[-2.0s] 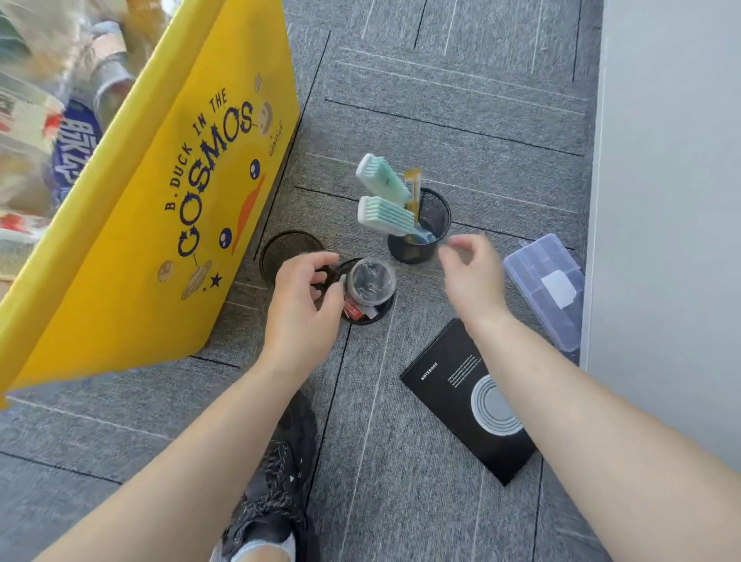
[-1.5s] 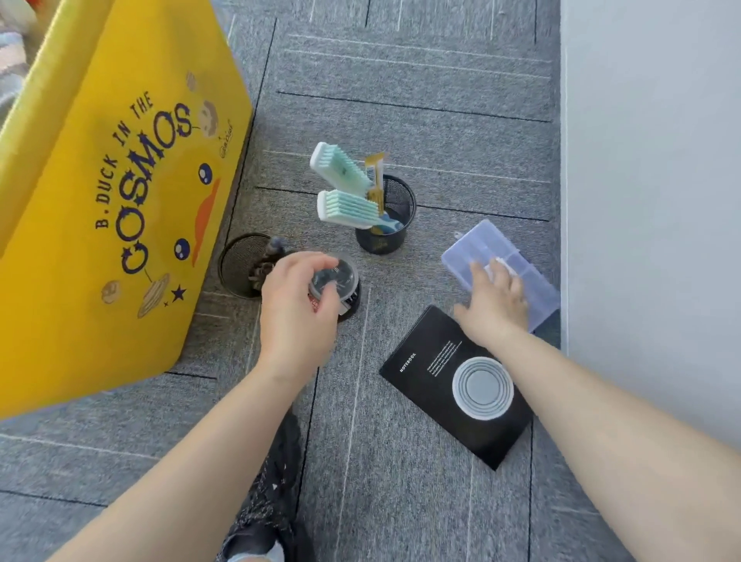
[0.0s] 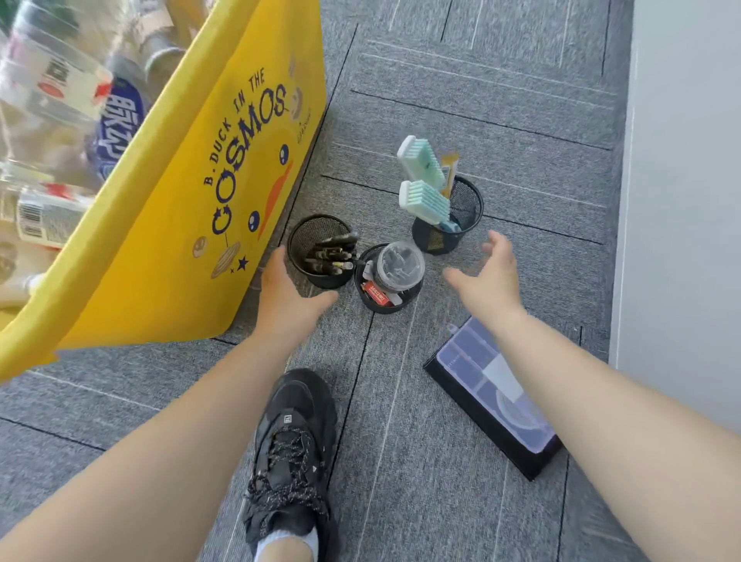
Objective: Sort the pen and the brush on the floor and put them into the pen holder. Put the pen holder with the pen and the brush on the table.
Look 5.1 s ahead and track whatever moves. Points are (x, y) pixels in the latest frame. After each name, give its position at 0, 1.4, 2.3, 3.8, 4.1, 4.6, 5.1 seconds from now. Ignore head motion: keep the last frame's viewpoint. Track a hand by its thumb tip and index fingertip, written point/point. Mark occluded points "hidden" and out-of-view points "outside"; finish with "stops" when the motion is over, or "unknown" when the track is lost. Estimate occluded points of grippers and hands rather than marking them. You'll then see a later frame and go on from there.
black mesh holder with pens: (323, 251) (427, 6) hidden hidden hidden hidden hidden
black mesh holder with brushes: (448, 216) (618, 65) hidden hidden hidden hidden hidden
left hand: (340, 286)/(285, 242) (486, 79)/outside unknown
right hand: (445, 267)/(487, 230) (549, 86)/(669, 6) unknown

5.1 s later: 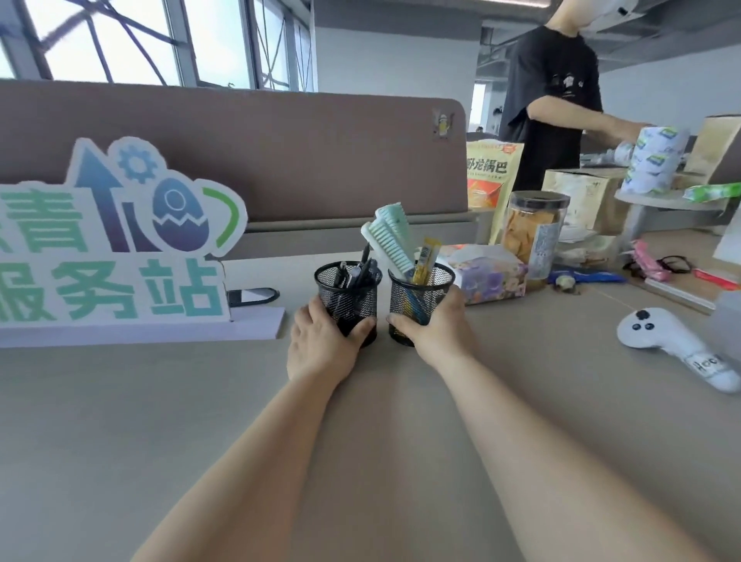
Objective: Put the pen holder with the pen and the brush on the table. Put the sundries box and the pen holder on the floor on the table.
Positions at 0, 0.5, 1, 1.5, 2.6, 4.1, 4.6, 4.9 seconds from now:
black mesh holder with pens: (348, 301) (365, 280) (373, 279) (376, 276) hidden hidden hidden hidden
black mesh holder with brushes: (418, 302) (422, 284) (427, 277) (429, 273) hidden hidden hidden hidden
left hand: (371, 315)/(316, 292) (381, 300)/(338, 281) (370, 299)/(345, 287) (360, 302)/(343, 286) unknown
right hand: (388, 313)/(438, 292) (406, 302)/(455, 270) (429, 300)/(450, 282) (427, 299)/(447, 281) unknown

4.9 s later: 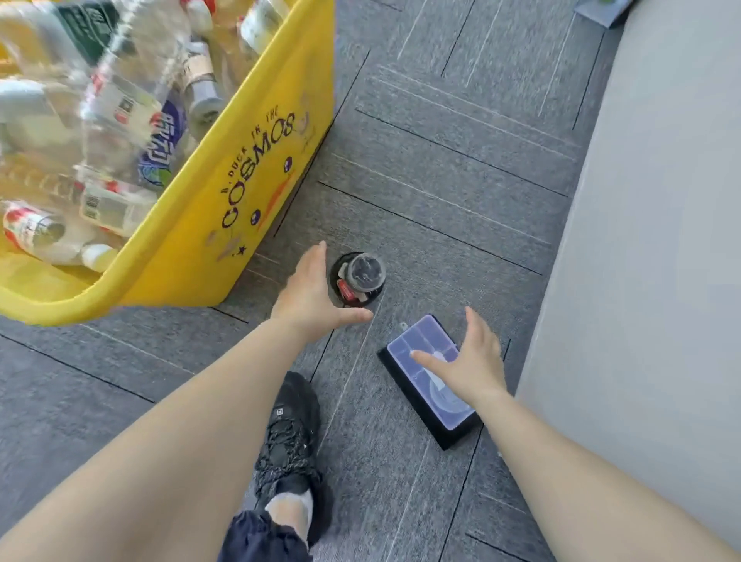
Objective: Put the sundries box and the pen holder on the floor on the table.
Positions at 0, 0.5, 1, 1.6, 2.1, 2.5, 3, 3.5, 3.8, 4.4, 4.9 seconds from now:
black mesh holder with red items: (355, 283) (361, 282) (384, 345) (394, 378) (356, 371) (359, 372) (343, 381) hidden hidden hidden hidden
small clear round jar: (366, 273) (365, 273) (389, 335) (399, 371) (356, 360) (358, 363) (344, 370) hidden hidden hidden hidden
translucent plastic compartment box: (433, 370) (432, 364) (437, 374) (434, 380) (421, 387) (414, 395) (408, 386) hidden hidden hidden hidden
black notebook with white circle: (428, 385) (428, 385) (433, 388) (433, 397) (420, 402) (413, 406) (409, 400) outside hidden hidden hidden
left hand: (373, 311)/(320, 238) (374, 302)/(341, 252) (398, 369)/(370, 310) (410, 398)/(379, 341) (368, 391)/(338, 340) (370, 394)/(339, 342) (359, 408)/(324, 345) unknown
right hand: (413, 351)/(470, 305) (403, 383)/(450, 321) (454, 363)/(464, 351) (442, 383)/(460, 368) (418, 400)/(451, 381) (416, 403)/(446, 389) (408, 394)/(445, 376) unknown

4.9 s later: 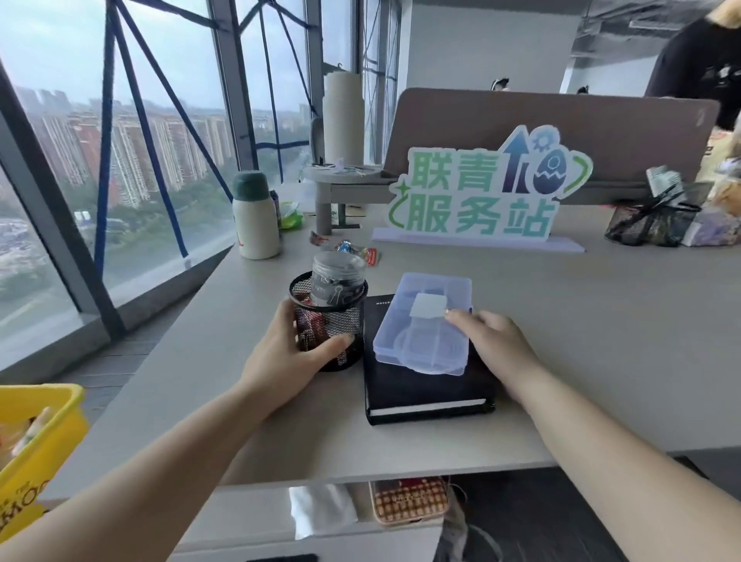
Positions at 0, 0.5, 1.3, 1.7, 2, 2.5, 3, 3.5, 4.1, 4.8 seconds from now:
black mesh holder with red items: (329, 323) (472, 339) (671, 320) (706, 278) (695, 254) (645, 222) stops
small clear round jar: (338, 277) (455, 291) (625, 282) (675, 249) (666, 231) (622, 208) stops
translucent plastic compartment box: (425, 322) (558, 333) outside outside outside outside outside outside outside outside
black notebook with white circle: (426, 358) (543, 366) (703, 346) outside outside (724, 305) (726, 301) (726, 301) (723, 294) (720, 275)
left hand: (353, 338)/(322, 302) (479, 351)/(426, 313) (651, 344)/(584, 325) (695, 301)/(637, 285) (681, 274)/(635, 266) (630, 240)/(600, 240) (621, 247)/(591, 232) (609, 247)/(577, 236) outside/(675, 253) (726, 254)/(675, 242)
right hand: (447, 308)/(451, 332) (576, 319)/(561, 343) (729, 307)/(737, 327) outside outside (732, 251)/(727, 261) (733, 249)/(728, 264) (733, 249)/(727, 266) outside outside

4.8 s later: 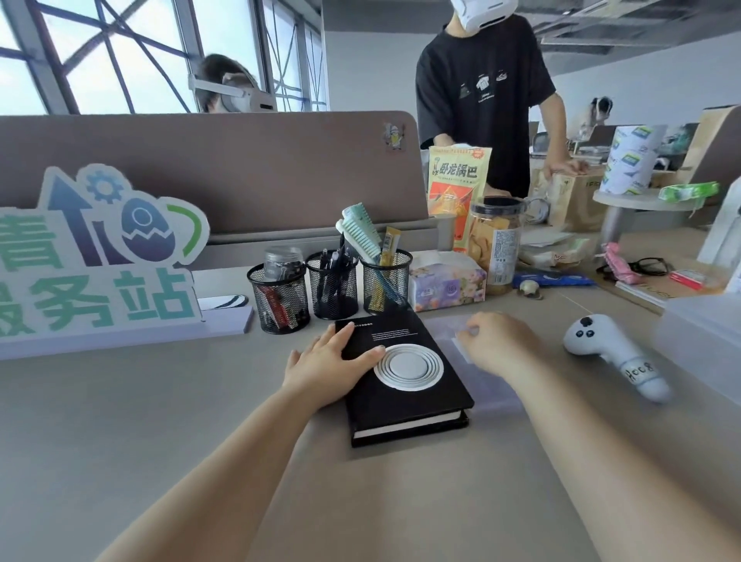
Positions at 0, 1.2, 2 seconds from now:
small clear round jar: (284, 265) (284, 261) (305, 317)
translucent plastic compartment box: (477, 365) (485, 340) (485, 340)
black notebook with white circle: (397, 373) (414, 360) (414, 359)
left hand: (383, 346)/(353, 320) (296, 262)/(272, 246) (311, 330)/(290, 296)
right hand: (464, 325)/(470, 326) (352, 335)/(358, 319) (352, 335)/(360, 322)

